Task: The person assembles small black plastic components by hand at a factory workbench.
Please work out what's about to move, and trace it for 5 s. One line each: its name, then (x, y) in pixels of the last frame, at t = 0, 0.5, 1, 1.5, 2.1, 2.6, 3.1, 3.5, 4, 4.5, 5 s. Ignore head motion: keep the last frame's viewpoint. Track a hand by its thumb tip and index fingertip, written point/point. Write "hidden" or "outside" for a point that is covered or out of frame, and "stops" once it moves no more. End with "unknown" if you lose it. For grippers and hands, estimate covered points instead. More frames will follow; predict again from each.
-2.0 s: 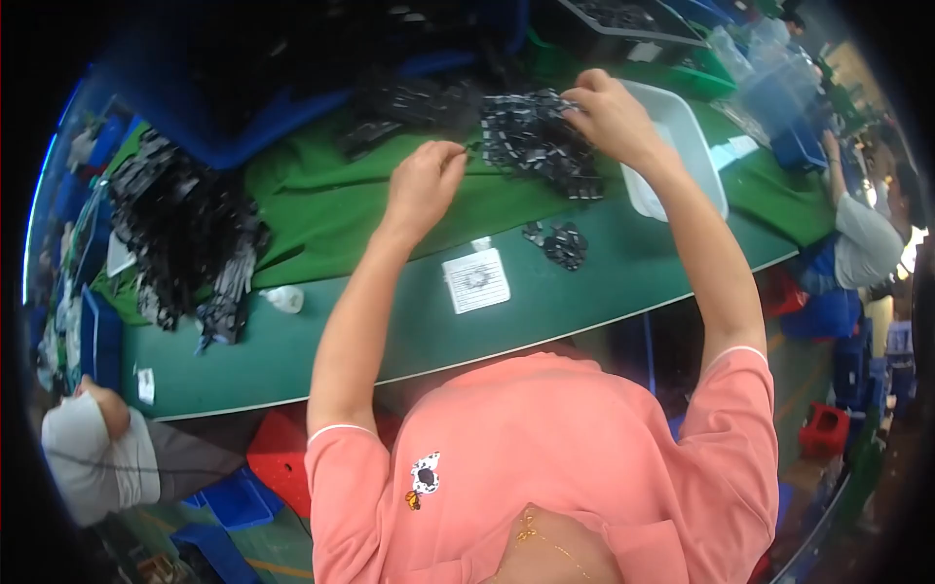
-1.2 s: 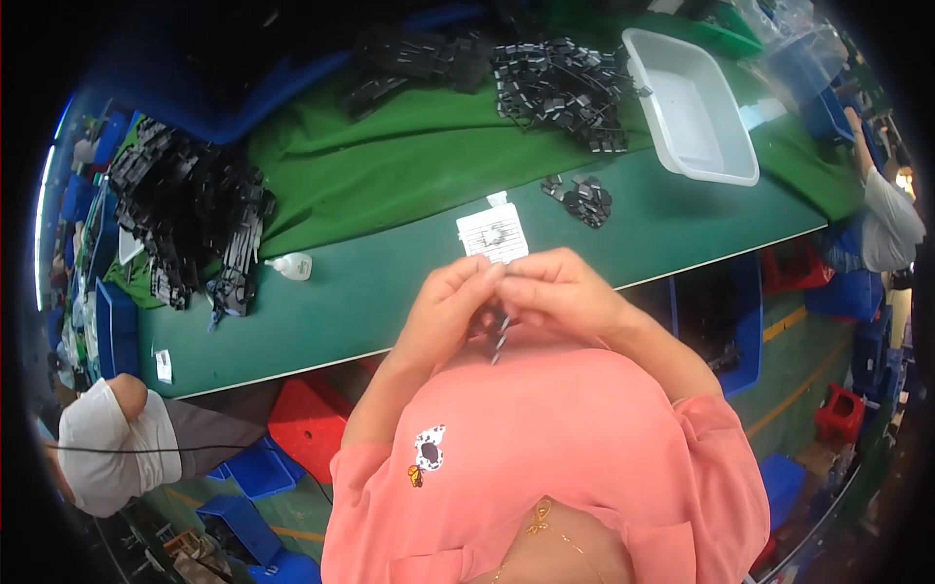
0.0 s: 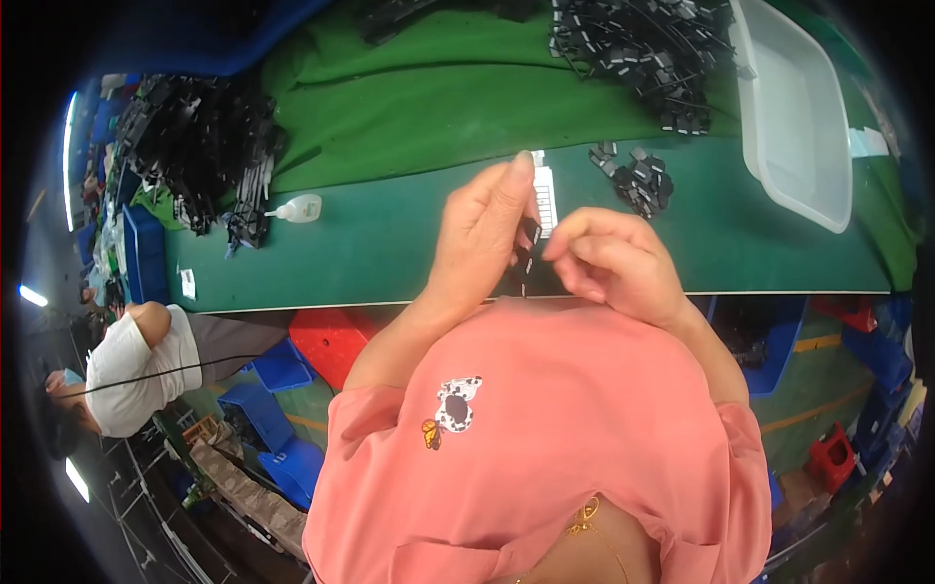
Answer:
black plastic sprue with square tabs: (526, 254) (512, 290) (489, 265) (499, 260) (499, 250) (466, 229) (496, 261) (470, 230) (464, 155) (509, 163) hidden
left hand: (515, 158)/(523, 220) (517, 230)/(513, 276) (492, 202)/(486, 256) (495, 203)/(493, 254) (509, 232)/(509, 284) (500, 224)/(483, 274) (526, 283)/(527, 301) (495, 245)/(511, 275) (472, 153)/(469, 208) (528, 131)/(570, 131) (610, 110)/(604, 146)
right hand: (585, 228)/(563, 260) (536, 265)/(538, 303) (585, 245)/(575, 278) (532, 263)/(533, 294) (528, 248)/(516, 277) (560, 235)/(551, 277) (520, 264)/(531, 300) (791, 157)/(761, 180) (714, 77)/(717, 68) (684, 52)/(691, 46) (636, 146)/(629, 129)

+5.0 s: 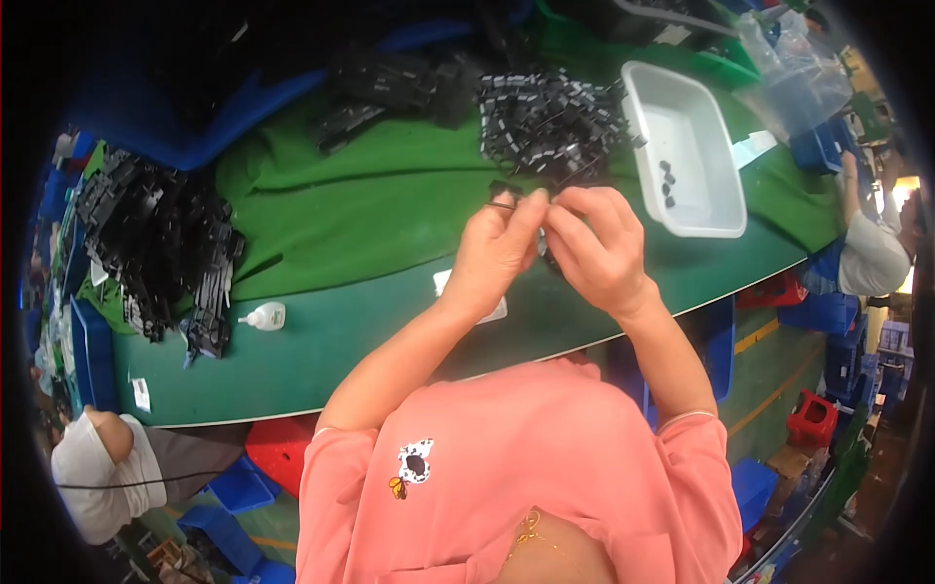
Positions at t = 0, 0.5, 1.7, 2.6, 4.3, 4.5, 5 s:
black plastic sprue with square tabs: (542, 234) (492, 331) (484, 373) (491, 359) (469, 339) (471, 336) (475, 293)
left hand: (539, 199)/(536, 228) (485, 311)/(495, 345) (477, 323)/(498, 363) (469, 299)/(473, 356) (465, 315)/(474, 355) (491, 350)/(486, 364) (487, 302)/(465, 334)
right hand: (561, 223)/(556, 211) (498, 314)/(512, 342) (497, 339)/(520, 362) (514, 347)/(502, 370) (494, 324)/(499, 364) (499, 334)/(512, 365) (693, 239)/(686, 274)

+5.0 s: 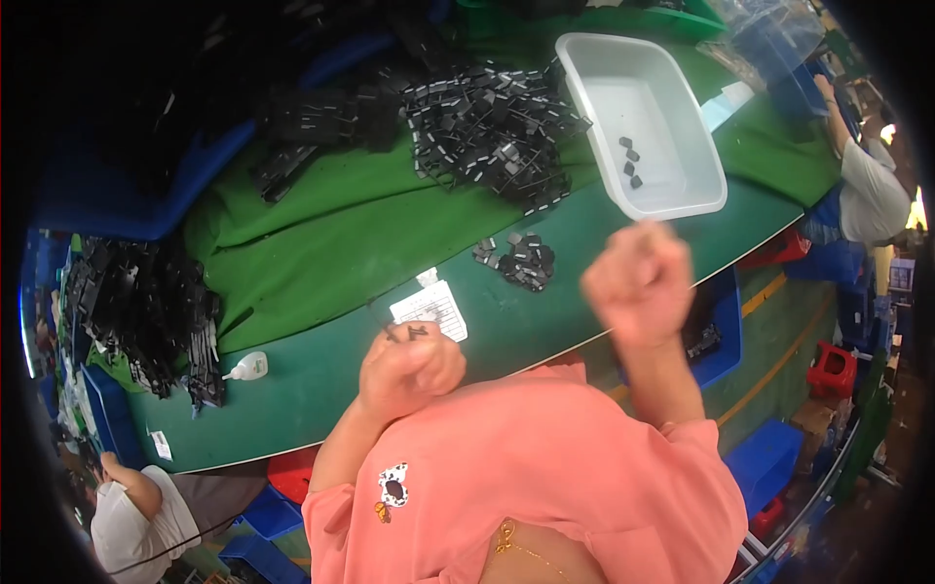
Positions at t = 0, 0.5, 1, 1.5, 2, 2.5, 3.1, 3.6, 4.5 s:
black plastic sprue with square tabs: (412, 334) (426, 290) hidden hidden hidden hidden hidden hidden hidden
black plastic sprue with square tabs: hidden hidden (544, 189) (471, 311) (403, 376) (441, 368) (396, 349) (430, 345) (416, 327)
left hand: (423, 344)/(410, 375) (462, 289)/(457, 247) (463, 256)/(481, 290) (452, 279)/(465, 313) (396, 334)/(401, 372) (422, 316)/(450, 356) (365, 291)/(384, 337) (409, 310)/(433, 351) (404, 296)/(424, 327)
right hand: (653, 235)/(651, 275) (618, 152)/(625, 147) (565, 194)/(567, 190) (518, 270)/(521, 274) (477, 338)/(487, 360) (449, 322)/(451, 349) (484, 305)/(488, 340) (440, 328)/(455, 358) (445, 313)/(442, 347)

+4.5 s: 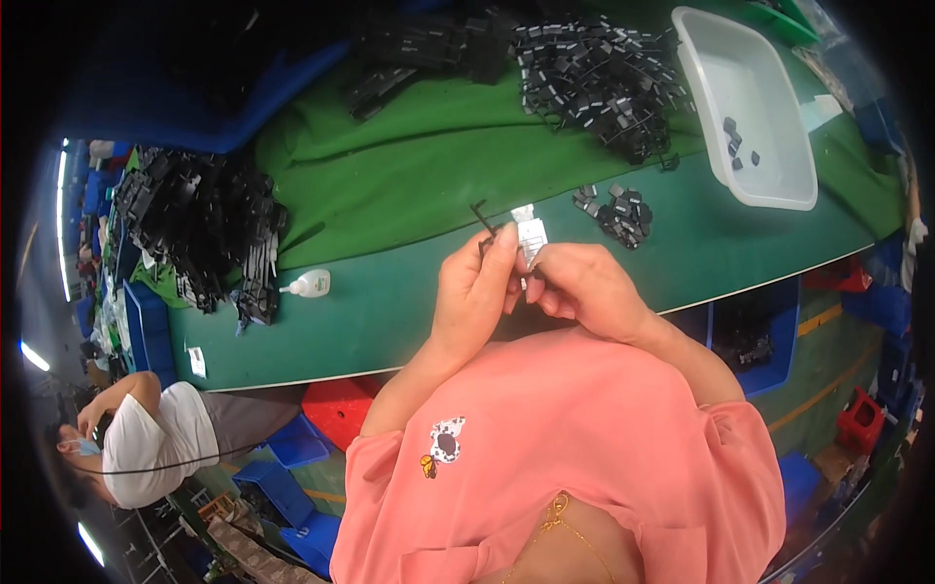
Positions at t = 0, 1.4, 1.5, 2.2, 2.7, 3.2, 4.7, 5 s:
left hand: (505, 231)/(518, 267) (674, 35)/(658, 94) outside/(674, 31) outside outside outside outside outside
right hand: (545, 256)/(534, 291) (787, 157)/(773, 161) (782, 150)/(766, 144) outside outside outside outside outside

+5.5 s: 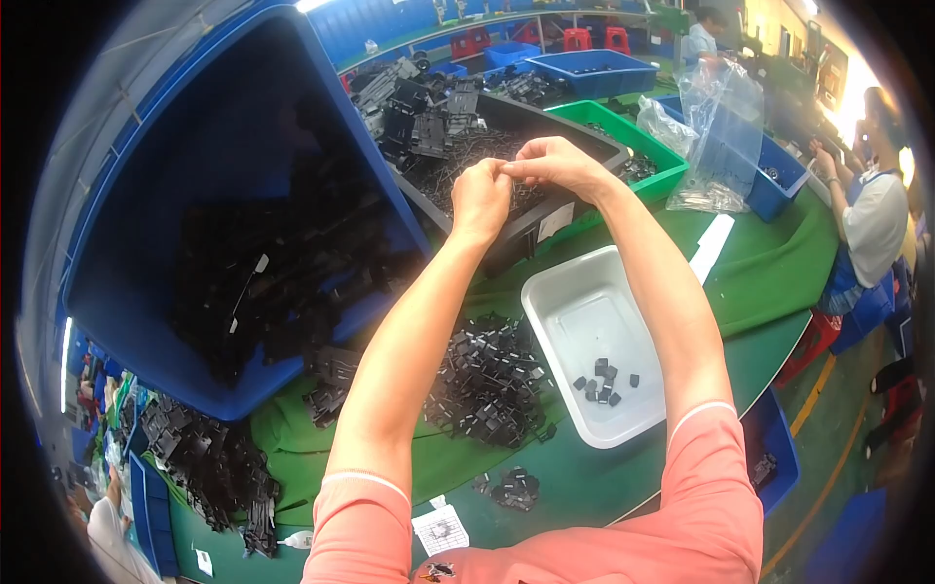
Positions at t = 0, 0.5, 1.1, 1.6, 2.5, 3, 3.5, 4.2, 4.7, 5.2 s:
right hand: (512, 167)/(521, 171) (523, 171)/(518, 172) (522, 172)/(517, 174) (522, 172)/(518, 175) (524, 158)/(529, 174) (524, 151)/(529, 170) (524, 152)/(529, 170) (517, 180)/(508, 156) (521, 159)/(513, 160) (526, 151)/(522, 158)

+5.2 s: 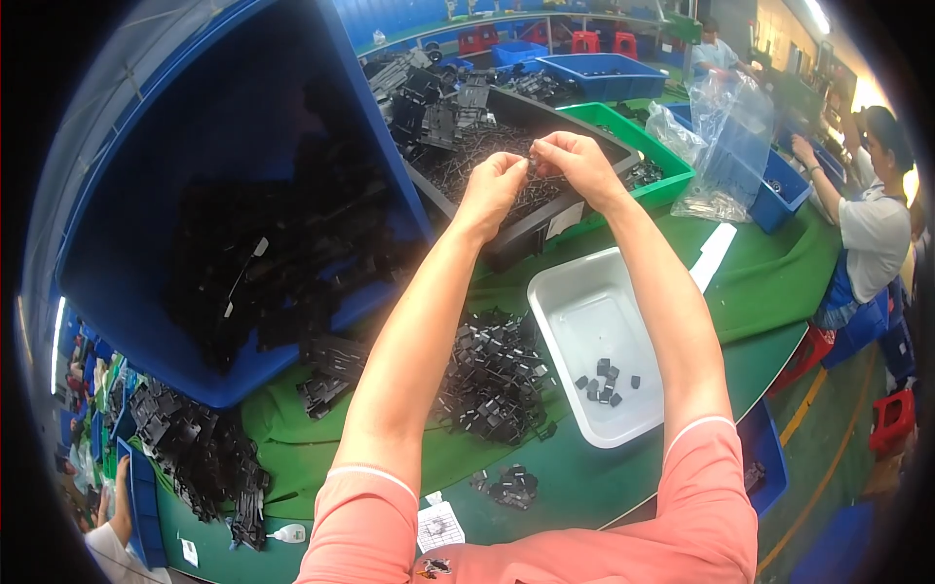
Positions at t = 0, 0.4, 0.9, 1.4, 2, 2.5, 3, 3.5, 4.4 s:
black plastic sprue with square tabs: hidden hidden hidden hidden (508, 361) (508, 368) (498, 521) outside (432, 567)
left hand: (528, 163)/(530, 167) (524, 163)/(528, 168) (442, 185)/(448, 190) (369, 430)/(383, 452) (461, 446)/(476, 462) (441, 428)/(456, 442) (480, 500)/(488, 517) (460, 553)/(466, 576) (428, 541)/(434, 562)
right hand: (538, 147)/(533, 155) (541, 150)/(534, 155) (559, 132)/(550, 129) (513, 380)/(522, 369) (519, 362)/(524, 351) (528, 362)/(526, 356) (487, 477)/(496, 488) (473, 568)/(485, 576) (438, 550)/(455, 565)

